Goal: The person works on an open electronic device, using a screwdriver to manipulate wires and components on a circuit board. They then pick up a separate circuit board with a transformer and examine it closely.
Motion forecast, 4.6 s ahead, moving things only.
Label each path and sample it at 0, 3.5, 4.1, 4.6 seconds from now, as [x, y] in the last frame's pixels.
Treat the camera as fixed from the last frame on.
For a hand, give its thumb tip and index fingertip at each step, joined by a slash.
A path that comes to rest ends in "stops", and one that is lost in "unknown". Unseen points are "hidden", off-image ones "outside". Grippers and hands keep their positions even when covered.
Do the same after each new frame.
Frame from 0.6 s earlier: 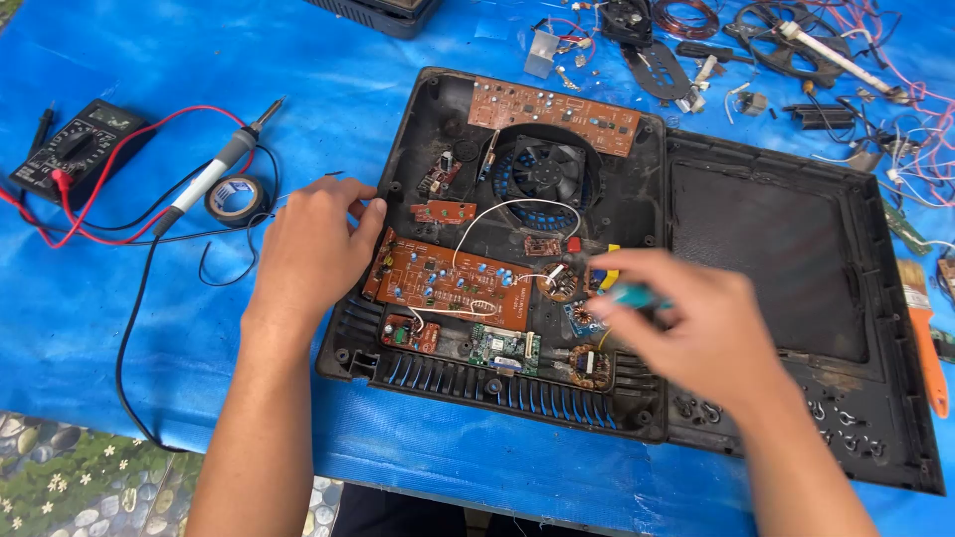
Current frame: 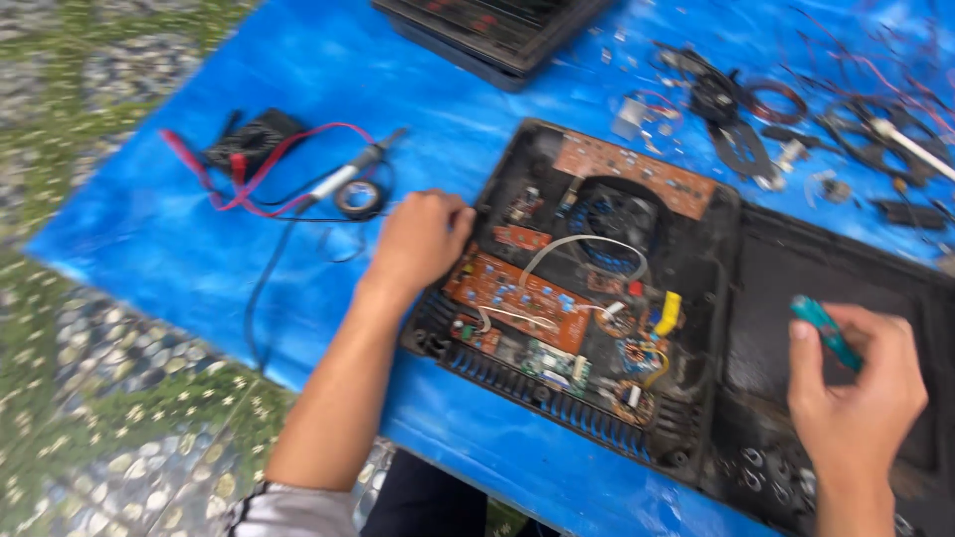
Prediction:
teal tester screwdriver: [830, 334] hidden [860, 295] [851, 288]
left hand: [469, 210]/[459, 223] [397, 216]/[407, 215] [391, 197]/[395, 192] [409, 226]/[409, 219]

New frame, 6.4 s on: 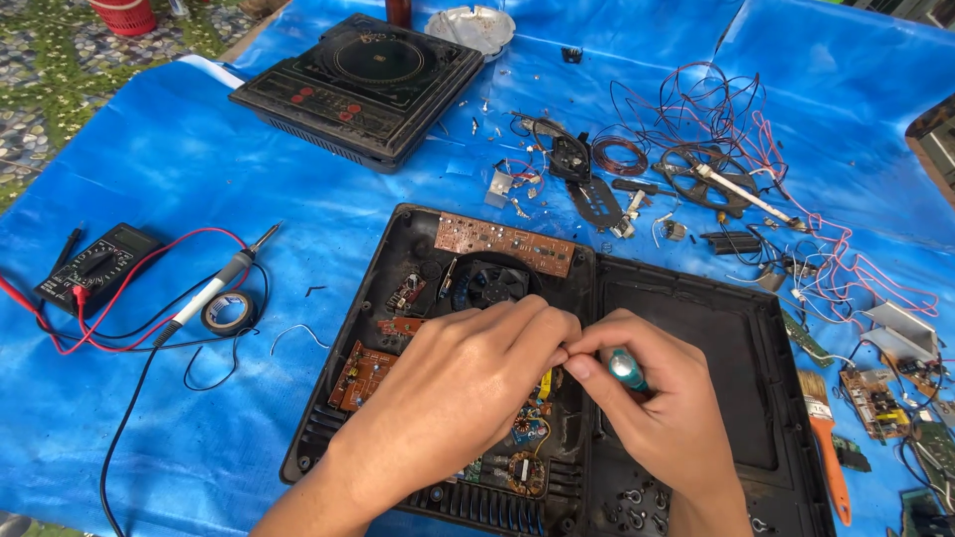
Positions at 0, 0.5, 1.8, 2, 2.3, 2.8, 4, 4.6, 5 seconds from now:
teal tester screwdriver: [627, 371] [614, 381] [664, 357] [665, 362] [629, 363] [615, 363] [667, 326] [636, 324] [617, 336]
short pale wire piece: hidden [554, 343] [586, 337] [587, 342] [573, 346] [568, 367] [621, 331] [598, 331] [588, 351]
left hand: [538, 362]/[557, 353] [558, 351]/[553, 349] [552, 344]/[562, 329] [555, 346]/[565, 331] [542, 335]/[556, 326] [552, 353]/[563, 348] [548, 357]/[522, 357] [547, 345]/[476, 372] [547, 346]/[478, 374]
right hand: [570, 357]/[567, 356] [554, 370]/[560, 357] [613, 328]/[613, 337] [613, 339]/[612, 344] [579, 366]/[582, 348] [566, 363]/[572, 363] [634, 332]/[652, 346] [610, 338]/[642, 350] [604, 353]/[629, 365]

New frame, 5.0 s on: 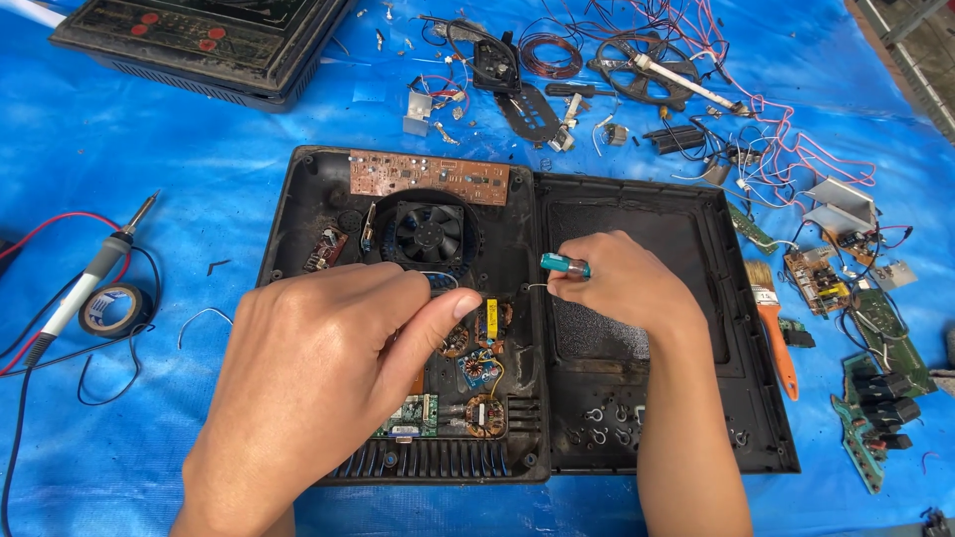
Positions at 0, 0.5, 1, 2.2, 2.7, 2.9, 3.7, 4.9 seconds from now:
teal tester screwdriver: [564, 264] [555, 267] [548, 271] [549, 282] [550, 281] [553, 278] [553, 276] [563, 310]
short pale wire piece: [536, 285] [532, 286] [531, 288] [531, 290] [531, 288] [532, 288] [531, 286] [515, 326]
left hand: [465, 301]/[387, 350] [464, 301]/[381, 353] [463, 303]/[380, 355] [465, 304]/[379, 354] [464, 302]/[379, 352] [464, 304]/[382, 352] [460, 303]/[377, 350] [505, 336]/[479, 340]
right hand: [552, 284]/[579, 292] [554, 287]/[575, 296] [545, 288]/[565, 300] [548, 303]/[557, 313] [548, 306]/[561, 306] [546, 303]/[562, 304] [546, 297]/[570, 299] [527, 327]/[535, 336]

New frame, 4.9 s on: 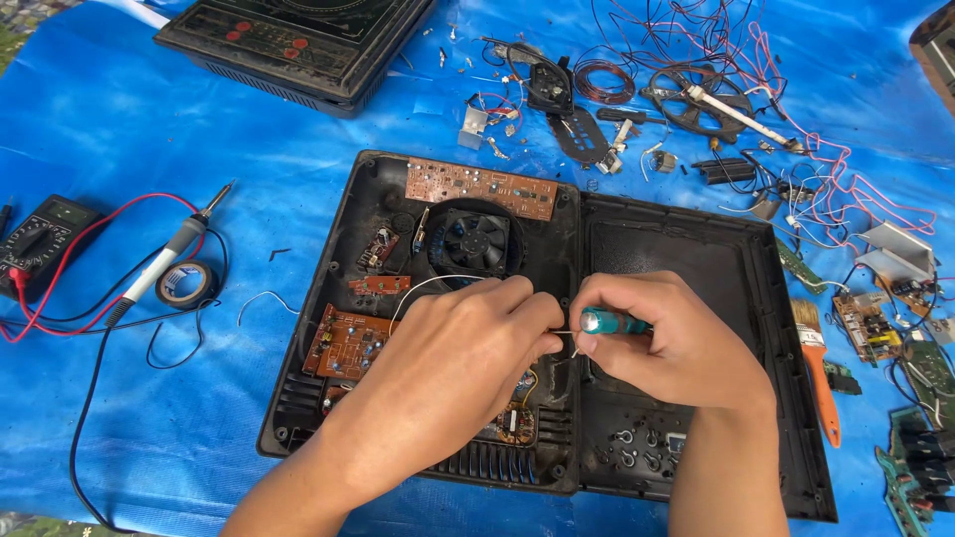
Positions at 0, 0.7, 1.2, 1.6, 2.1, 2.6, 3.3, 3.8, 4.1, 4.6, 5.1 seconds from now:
teal tester screwdriver: [612, 322] [613, 333] [626, 307] [643, 315] [631, 324] [629, 323] [656, 310] [657, 307] [649, 310] stops
short pale wire piece: [564, 333] [566, 330] [571, 312] [574, 307] [568, 309] [566, 308] [570, 299] [571, 296] [568, 297] [562, 299] [557, 294]
left hand: [555, 340]/[530, 342] [548, 319]/[520, 327] [553, 331]/[522, 336] [555, 327]/[520, 335] [555, 325]/[526, 332] [550, 326]/[517, 335] [542, 325]/[518, 316] [536, 321]/[504, 299] [547, 321]/[506, 311] [530, 311]/[510, 315] [524, 309]/[486, 319]
right hand: [575, 335]/[582, 345] [587, 350]/[581, 357] [585, 311]/[584, 318] [591, 309]/[597, 317] [582, 312]/[590, 320] [579, 309]/[587, 319] [602, 298]/[609, 307] [608, 297]/[612, 305] [597, 300]/[602, 307] stops

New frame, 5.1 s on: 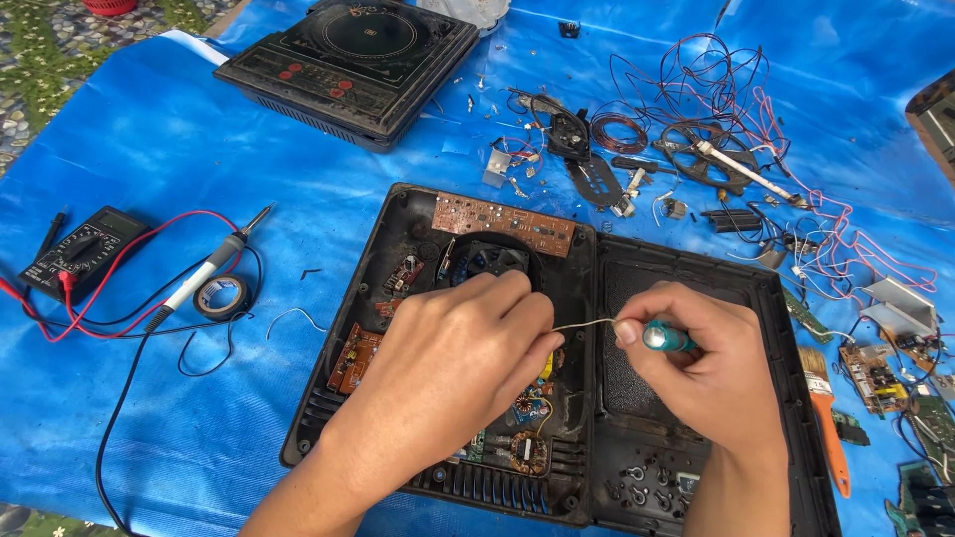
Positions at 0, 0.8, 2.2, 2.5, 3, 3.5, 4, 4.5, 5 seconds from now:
teal tester screwdriver: [666, 339] [664, 326] [680, 321] [687, 327] [675, 353] [714, 363] [720, 350] stops
short pale wire piece: [585, 324] [581, 316] [591, 319] [620, 357] [584, 327] [605, 336] [618, 338] stops
left hand: [556, 335]/[521, 342] [555, 327]/[521, 336] [560, 326]/[537, 329] [610, 401]/[578, 402] [549, 306]/[530, 313] [560, 322]/[535, 329] [576, 348]/[548, 353] stops
right hand: [620, 326]/[623, 334] [621, 315]/[613, 326] [635, 316]/[627, 315] [641, 316]/[637, 319] [627, 342]/[622, 345] [652, 351]/[650, 347] [662, 328]/[660, 332] stops

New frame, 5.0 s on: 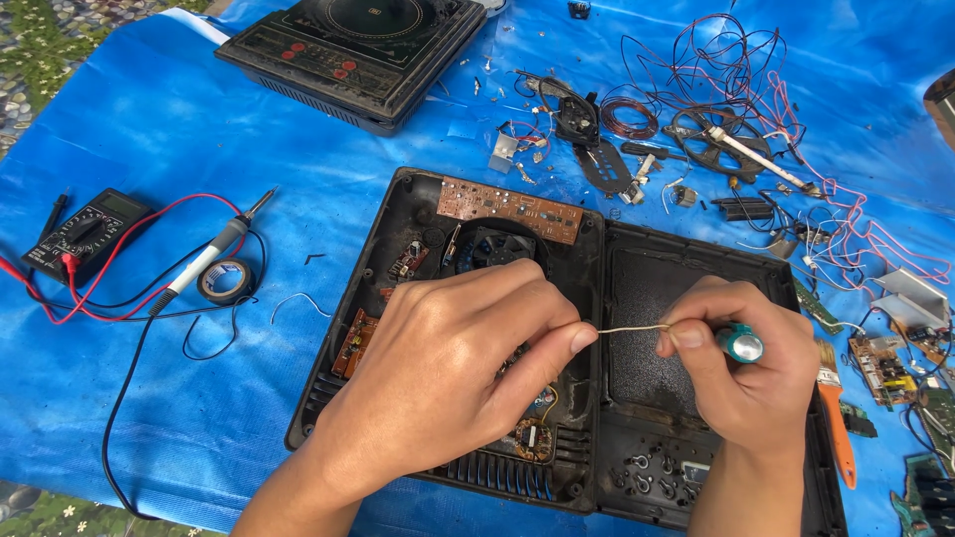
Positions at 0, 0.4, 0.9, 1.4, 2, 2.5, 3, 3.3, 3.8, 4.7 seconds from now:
teal tester screwdriver: [740, 343] [738, 344] [738, 345] [735, 356] [711, 342] [721, 338] [716, 360] [722, 346] [710, 349] [706, 384]
short pale wire piece: [631, 328] [630, 328] [630, 331] [625, 335] [615, 321] [616, 320] [617, 333] [619, 319] [611, 318] [636, 344]
left hand: [586, 333]/[556, 341] [586, 332]/[556, 340] [583, 329]/[554, 340] [578, 328]/[549, 343] [572, 318]/[556, 320] [572, 320]/[557, 320] [578, 328]/[564, 323] [576, 326]/[562, 324] [565, 321]/[551, 322] [601, 347]/[592, 345]
right hand: [679, 319]/[673, 326] [677, 320]/[670, 327] [679, 321]/[671, 329] [676, 325]/[669, 336] [658, 320]/[666, 315] [667, 318]/[664, 321] [662, 327]/[653, 342] [664, 321]/[658, 328] [657, 320]/[665, 315] [663, 337]/[652, 348]

